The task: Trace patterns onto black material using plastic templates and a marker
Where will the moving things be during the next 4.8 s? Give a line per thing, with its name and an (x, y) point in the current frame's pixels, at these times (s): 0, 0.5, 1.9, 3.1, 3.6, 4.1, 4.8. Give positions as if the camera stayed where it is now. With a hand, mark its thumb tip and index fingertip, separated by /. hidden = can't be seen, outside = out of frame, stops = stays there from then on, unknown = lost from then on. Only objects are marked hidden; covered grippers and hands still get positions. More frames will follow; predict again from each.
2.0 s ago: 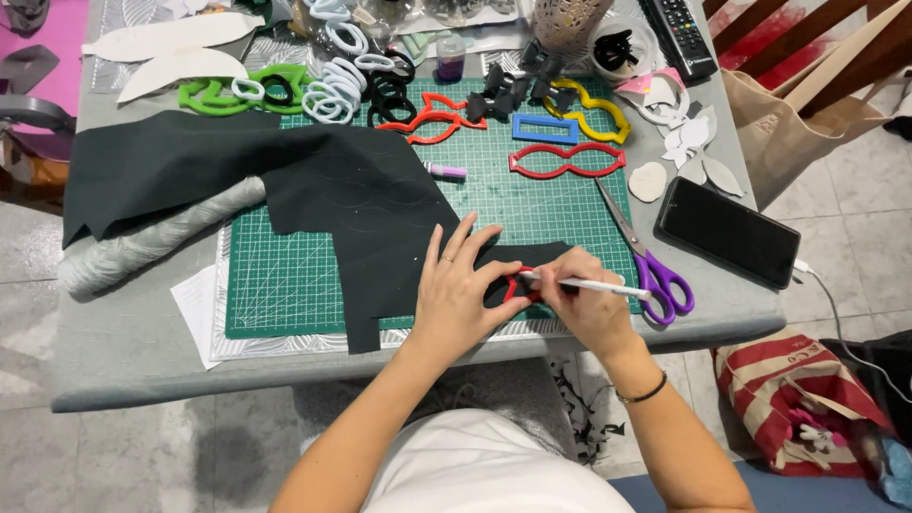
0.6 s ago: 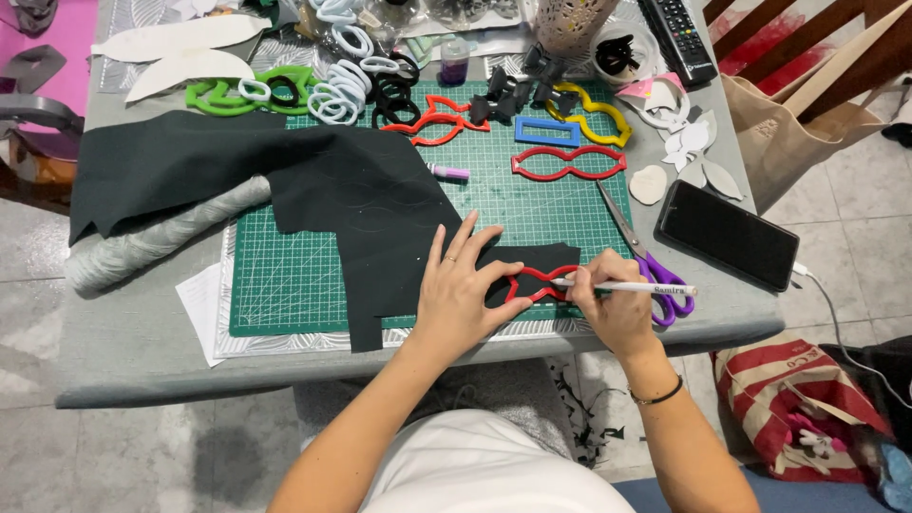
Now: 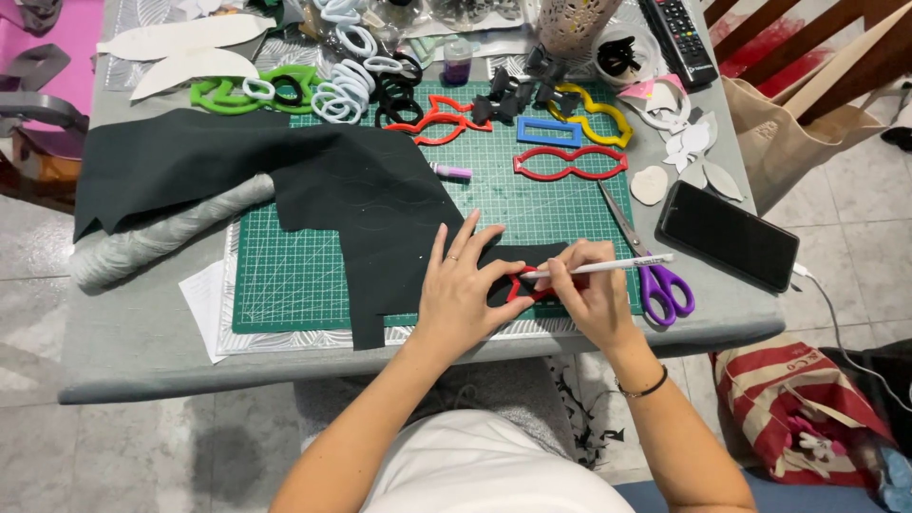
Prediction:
red bow template with notched ends: (532, 282) (528, 281) (529, 282) (547, 285) stops
white marking pencil: (600, 266) (597, 269) (591, 266) (607, 238) (611, 240) (617, 243) (622, 255)
right hand: (549, 262)/(568, 268) (549, 264)/(565, 271) (543, 265)/(559, 273) (568, 247)/(582, 253) (569, 249)/(585, 253) (572, 255)/(591, 260) (582, 271)/(596, 267)

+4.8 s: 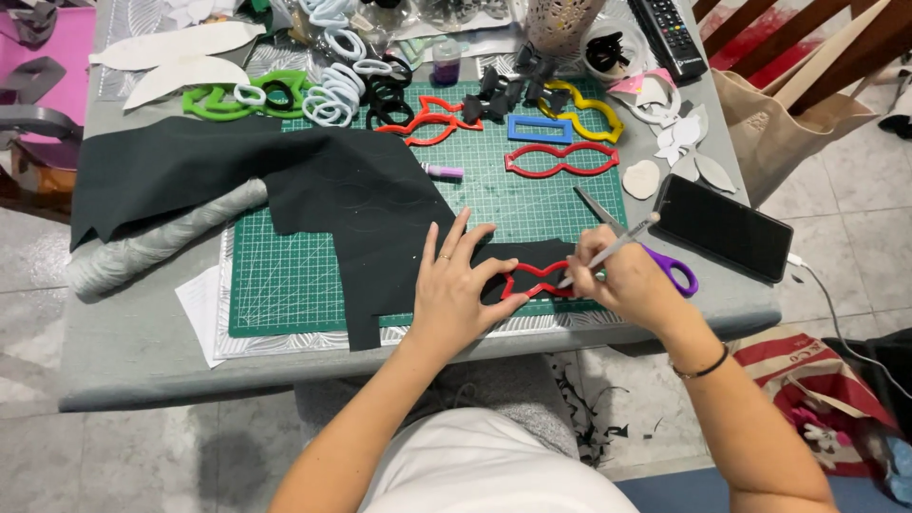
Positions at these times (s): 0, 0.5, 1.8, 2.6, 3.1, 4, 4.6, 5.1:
red bow template with notched ends: (540, 281) (543, 279) (542, 278) (543, 279) (542, 279) (455, 248) (473, 262) (483, 247)
white marking pencil: (611, 249) (639, 248) (620, 264) (629, 274) (632, 271) (725, 326) (542, 276) (552, 258)
left hand: (529, 295)/(513, 264) (529, 296)/(516, 264) (528, 296)/(515, 265) (528, 296)/(515, 265) (529, 297)/(517, 262) (432, 272)/(419, 243) (451, 281)/(448, 243) (424, 296)/(394, 224)
right hand: (573, 266)/(586, 262) (579, 255)/(606, 250) (577, 259)/(591, 269) (582, 273)/(596, 282) (579, 274)/(594, 281) (692, 287)/(694, 276) (501, 281)/(499, 237) (507, 268)/(508, 231)

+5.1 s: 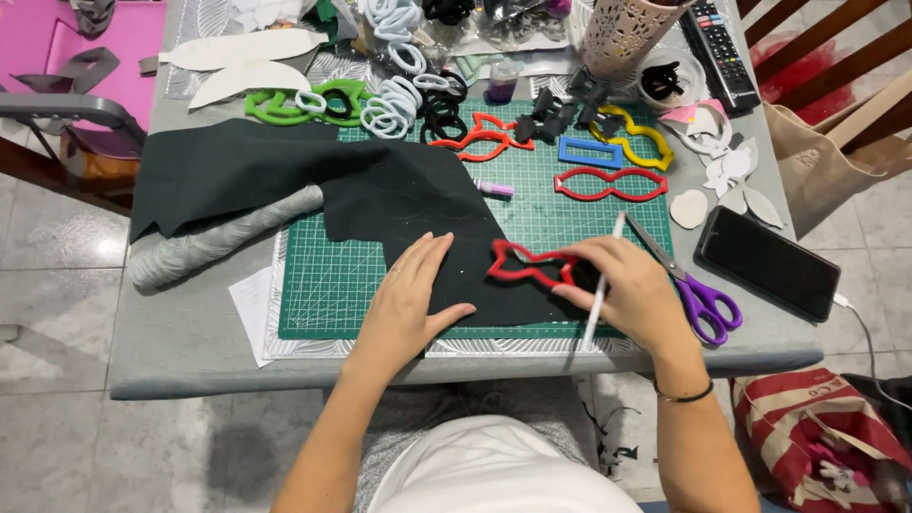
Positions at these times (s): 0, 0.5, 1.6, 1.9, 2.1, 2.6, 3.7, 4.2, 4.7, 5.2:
red bow template with notched ends: (533, 265) (579, 258) (551, 264) (474, 253) (470, 251) (470, 242) (471, 249) (473, 248) (463, 252) (450, 250)
white marking pencil: (603, 282) (636, 312) (620, 301) (545, 254) (540, 249) (541, 246) (544, 250) (597, 232) (511, 198) (502, 216)
left hand: (473, 310)/(450, 238) (481, 281)/(469, 265) (420, 377)/(421, 337) (447, 283)/(433, 222) (450, 281)/(438, 223) (446, 263)/(438, 227) (452, 267)/(444, 233) stops
right hand: (555, 288)/(561, 252) (583, 291)/(610, 262) (571, 293)/(582, 255) (502, 263)/(500, 229) (497, 261)/(495, 226) (496, 256)/(497, 218) (503, 263)/(502, 230) (624, 210)/(542, 211) (459, 219)/(476, 216) (447, 229)/(467, 226)

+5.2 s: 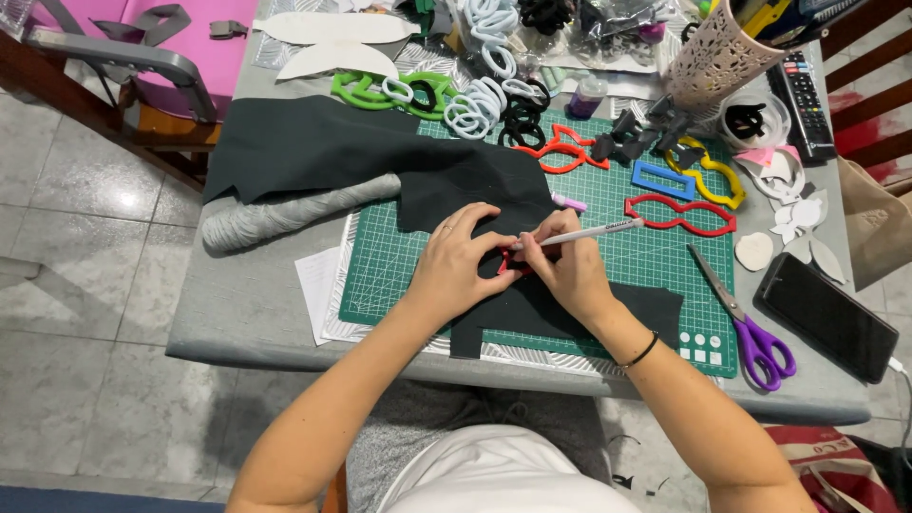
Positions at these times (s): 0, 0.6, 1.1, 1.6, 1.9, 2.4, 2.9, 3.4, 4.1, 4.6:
red bow template with notched ends: (514, 259) (515, 263) (516, 260) (516, 262) (524, 263) (523, 262) (534, 263) (533, 262) (514, 266) (514, 266)
white marking pencil: (577, 234) (578, 235) (580, 234) (578, 235) (583, 223) (589, 223) (596, 219) (602, 219) (573, 255) (581, 265)
right hand: (518, 239)/(539, 239) (523, 241)/(543, 244) (527, 242)/(546, 245) (520, 248)/(538, 253) (535, 250)/(550, 244) (537, 246)/(553, 246) (547, 238)/(562, 240) (552, 238)/(568, 241) (523, 257)/(537, 252) (525, 259)/(540, 261)

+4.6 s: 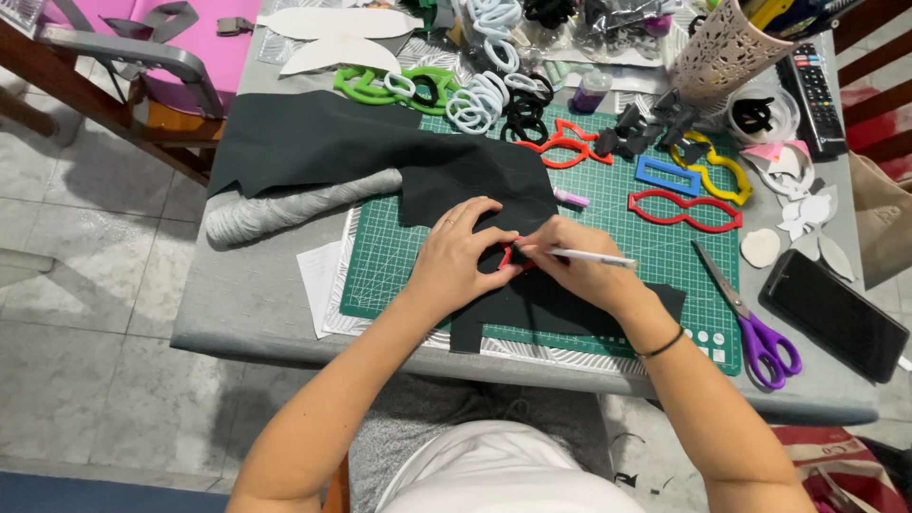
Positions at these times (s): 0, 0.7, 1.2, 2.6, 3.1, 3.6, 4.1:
red bow template with notched ends: (514, 256) (528, 254) (539, 254) (539, 253) (539, 253) (551, 252) (553, 253)
white marking pencil: (581, 255) (606, 249) (630, 240) (603, 274) (602, 273) (602, 271) (689, 246)
left hand: (514, 270)/(512, 237) (518, 269)/(513, 235) (518, 269)/(513, 235) (528, 274)/(520, 236) (538, 275)/(529, 236) (556, 268)/(556, 235) (559, 269)/(557, 236)
right hand: (526, 249)/(541, 251) (547, 250)/(565, 252) (570, 238)/(583, 236) (570, 270)/(571, 242) (570, 271)/(571, 243) (572, 272)/(573, 242) (632, 214)/(618, 204)

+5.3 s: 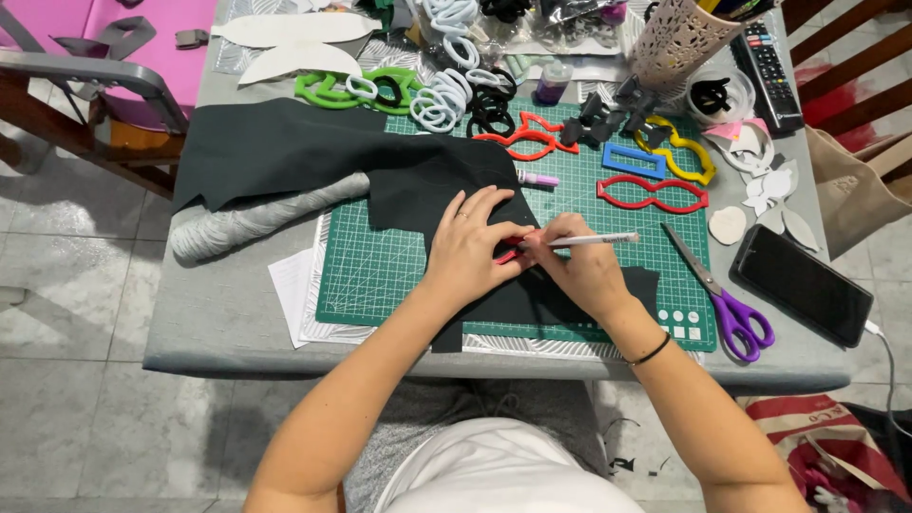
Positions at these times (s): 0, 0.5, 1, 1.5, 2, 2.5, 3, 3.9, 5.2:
red bow template with notched ends: (514, 249) (523, 247) (524, 247) (523, 247) (524, 246) (515, 252) (511, 250) (516, 231) (539, 391)
white marking pencil: (583, 239) (597, 229) (596, 225) (597, 239) (599, 225) (578, 215) (575, 213) (764, 246) (614, 396)
left hand: (527, 264)/(527, 234) (530, 263)/(527, 234) (531, 263)/(527, 233) (531, 264)/(528, 232) (531, 263)/(529, 232) (525, 264)/(526, 234) (522, 262)/(523, 236) (510, 245)/(504, 200) (527, 411)/(522, 375)
right hand: (534, 242)/(547, 241) (543, 235)/(562, 237) (550, 231)/(566, 232) (550, 240)/(566, 245) (549, 244)/(564, 239) (533, 234)/(547, 229) (531, 230)/(544, 226) (704, 232)/(722, 233) (563, 419)/(560, 368)

